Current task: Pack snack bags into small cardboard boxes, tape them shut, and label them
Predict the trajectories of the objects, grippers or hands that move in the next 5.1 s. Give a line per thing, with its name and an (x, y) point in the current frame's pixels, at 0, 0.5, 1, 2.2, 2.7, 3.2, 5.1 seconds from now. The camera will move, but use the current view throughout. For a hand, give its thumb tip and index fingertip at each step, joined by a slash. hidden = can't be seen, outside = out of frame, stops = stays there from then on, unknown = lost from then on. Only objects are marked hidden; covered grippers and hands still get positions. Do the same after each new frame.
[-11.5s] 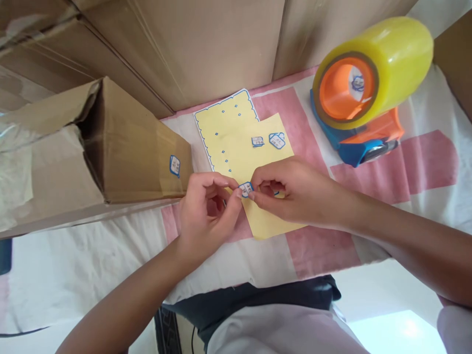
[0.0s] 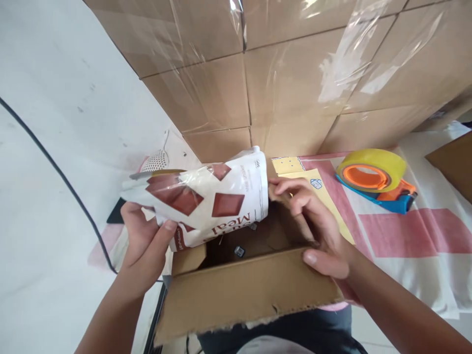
small cardboard box with torn flaps: (247, 261) (251, 249) (237, 249) (223, 182) (209, 184) stops
white and red snack bag: (203, 200) (248, 221) (245, 236) hidden hidden hidden hidden
orange and blue tape dispenser with yellow roll: (375, 179) (375, 179) (375, 179) (378, 179) (359, 191) (367, 181) (362, 176)
left hand: (176, 217)/(159, 190) (225, 244)/(231, 227) (199, 293)/(188, 263) (227, 194)/(225, 174) (335, 228)/(324, 220) (369, 230)/(349, 242) (348, 215)/(341, 219)
right hand: (304, 257)/(299, 218) (332, 217)/(313, 192) (287, 218)/(279, 170) (390, 147)/(372, 163) (383, 155)/(363, 187) (425, 159)/(376, 181) (408, 158)/(371, 178)

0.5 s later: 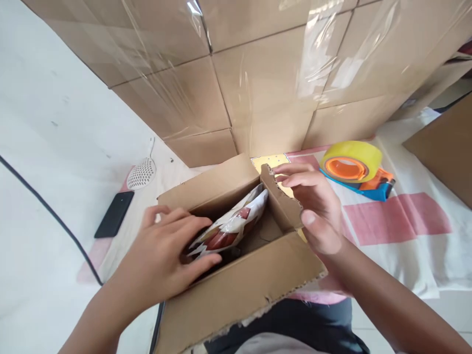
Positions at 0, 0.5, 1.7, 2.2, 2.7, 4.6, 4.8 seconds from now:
small cardboard box with torn flaps: (236, 251) (227, 251) (210, 185) (196, 188) stops
white and red snack bag: (229, 224) (225, 239) hidden hidden hidden hidden hidden
orange and blue tape dispenser with yellow roll: (356, 169) (356, 169) (357, 168) (339, 182) (346, 171) (341, 167) (338, 169)
left hand: (207, 250)/(213, 231) (188, 300)/(175, 272) (209, 198)/(207, 178) (313, 222)/(303, 215) (348, 219)/(333, 233) (329, 206)/(324, 211) (330, 206)/(325, 216)
right hand: (300, 214)/(284, 190) (267, 217)/(255, 170) (364, 137)/(350, 153) (354, 146)/(342, 178) (393, 146)/(353, 171) (378, 147)/(348, 169) (371, 150)/(349, 179)

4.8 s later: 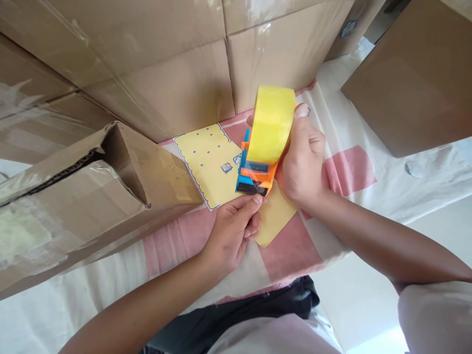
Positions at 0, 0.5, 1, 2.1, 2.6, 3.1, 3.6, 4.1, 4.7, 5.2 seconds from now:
orange and blue tape dispenser with yellow roll: (265, 141) (264, 136) (262, 132) hidden (261, 155) (254, 163) (251, 171) (264, 155) (263, 156) (259, 163)
left hand: (266, 193)/(266, 203) (261, 190)/(266, 201) (241, 190)/(246, 204) (249, 199)/(241, 183) (251, 207)/(254, 218) (261, 226)/(261, 233) (269, 242)/(269, 246) (283, 292)/(277, 272) (267, 207)/(266, 226) (273, 223)/(272, 250)

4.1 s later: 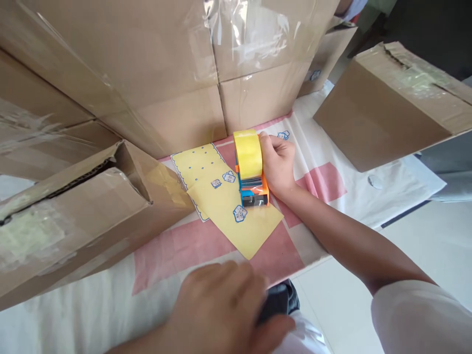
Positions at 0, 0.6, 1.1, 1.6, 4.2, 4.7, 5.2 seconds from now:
orange and blue tape dispenser with yellow roll: (251, 169) (249, 169) (245, 175) (244, 172) hidden (293, 131) (284, 140)
plain yellow sticker backing sheet: (238, 210) (238, 210) (238, 210) (238, 210) (238, 210) (241, 199) (258, 207)
strip of clear tape: hidden hidden hidden hidden hidden (238, 182) (235, 202)
blue and white cartoon sticker: (240, 212) hidden hidden hidden (242, 198) (235, 201) (236, 204)
left hand: (268, 291)/(263, 273) (254, 214)/(254, 233) (260, 230)/(261, 256) (264, 247)/(268, 265) (243, 206)/(242, 216) (235, 207)/(236, 220) (233, 211)/(231, 228)

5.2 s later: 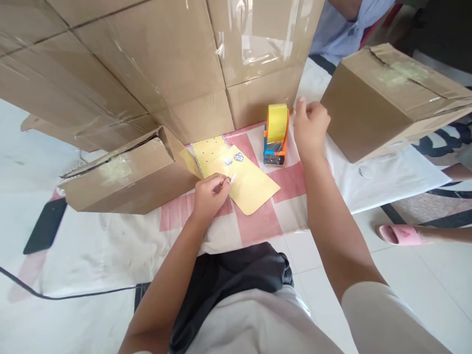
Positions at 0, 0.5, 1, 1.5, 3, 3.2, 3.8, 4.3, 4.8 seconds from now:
plain yellow sticker backing sheet: (247, 181) (244, 184) (244, 181) (244, 179) (215, 179) stops
strip of clear tape: (230, 175) (223, 176) (211, 172) (184, 187) (126, 160) (129, 159) (124, 158) (137, 160) (136, 160)
blue and white cartoon sticker: (232, 179) (227, 178) (234, 177) (233, 169) stops
left hand: (228, 181)/(225, 194) (218, 179)/(220, 190) (207, 177)/(212, 190) (192, 211)/(198, 223) (139, 169)/(157, 184) (139, 166)/(158, 182) (140, 171)/(157, 188) (138, 168)/(159, 184) (144, 173)/(165, 189)
right hand: (300, 95)/(289, 119) (227, 182)/(229, 187) (236, 175)/(246, 175) (230, 165)/(227, 170) (133, 142)/(142, 144) (136, 141)/(143, 144) (123, 138)/(138, 143) (137, 150)/(145, 124) (135, 149)/(158, 143)

